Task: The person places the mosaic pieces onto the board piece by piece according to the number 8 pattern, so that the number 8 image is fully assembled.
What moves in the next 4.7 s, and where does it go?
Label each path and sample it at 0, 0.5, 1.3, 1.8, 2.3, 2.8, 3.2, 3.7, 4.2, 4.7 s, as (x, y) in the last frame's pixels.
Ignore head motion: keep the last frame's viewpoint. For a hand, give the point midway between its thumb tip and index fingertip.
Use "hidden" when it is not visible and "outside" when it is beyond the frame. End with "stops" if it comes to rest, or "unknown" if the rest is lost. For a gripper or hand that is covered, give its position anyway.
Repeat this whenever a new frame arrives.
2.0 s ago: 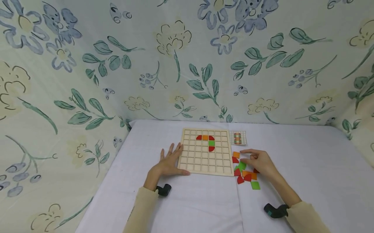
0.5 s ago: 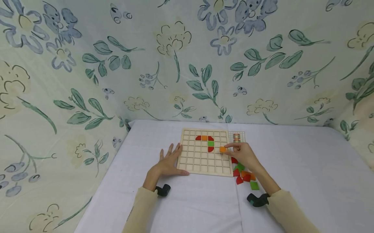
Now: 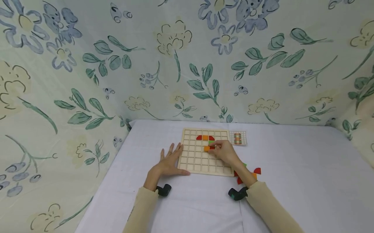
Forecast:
green square tile: (244, 165) (244, 165) (244, 165) (244, 165) (244, 162) (246, 161) (243, 157) (218, 149) (203, 144) (201, 143)
right hand: (211, 149) (210, 149) (215, 150) (244, 160) (249, 164) (252, 163) (249, 159) (222, 149) (208, 144) (206, 143)

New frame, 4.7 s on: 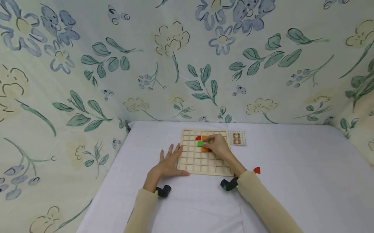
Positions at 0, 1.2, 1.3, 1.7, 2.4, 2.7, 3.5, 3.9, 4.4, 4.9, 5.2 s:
red quarter-circle tile: (234, 160) (234, 160) (234, 160) (234, 160) (234, 160) (235, 160) (239, 160) stops
right hand: (205, 144) (203, 143) (204, 142) (228, 145) (243, 160) (239, 160) (242, 162) (244, 160) stops

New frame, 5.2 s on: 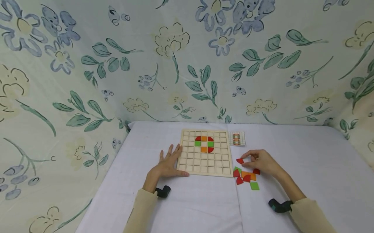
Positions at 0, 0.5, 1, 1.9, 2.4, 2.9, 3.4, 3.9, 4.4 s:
red quarter-circle tile: (240, 161) (230, 155) (204, 150) (198, 150) stops
right hand: (246, 162) (236, 155) (208, 151) (202, 151) (202, 149) (224, 152) (250, 170) (253, 173) (255, 173)

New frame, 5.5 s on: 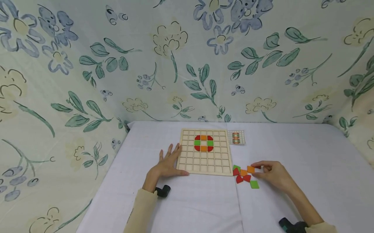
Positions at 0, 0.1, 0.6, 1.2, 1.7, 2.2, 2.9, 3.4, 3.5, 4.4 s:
orange square tile: (251, 170) (251, 170) (247, 165) (214, 156) (205, 154) stops
right hand: (256, 172) (257, 172) (253, 166) (219, 157) (209, 155) (209, 155) (237, 154) (265, 165) stops

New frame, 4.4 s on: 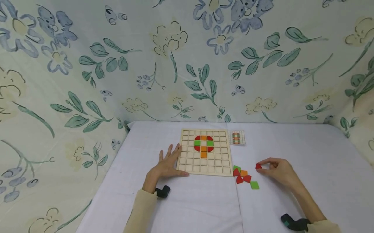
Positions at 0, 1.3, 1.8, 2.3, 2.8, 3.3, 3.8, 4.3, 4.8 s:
red quarter-circle tile: (258, 166) (244, 160) (217, 157) (211, 156) stops
right hand: (263, 168) (248, 162) (220, 157) (214, 157) (213, 156) (226, 154) (250, 172) (249, 176) (252, 174)

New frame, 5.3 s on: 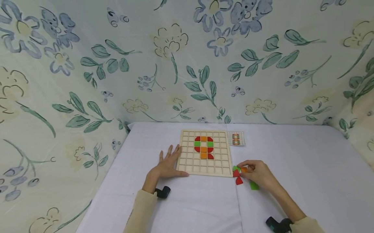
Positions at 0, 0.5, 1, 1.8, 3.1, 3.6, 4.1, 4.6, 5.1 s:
green square tile: (237, 169) (237, 169) (239, 168) (216, 163) (211, 163) stops
right hand: (242, 171) (241, 172) (244, 170) (220, 164) (231, 163) (253, 172) (253, 171) (253, 177) (252, 177)

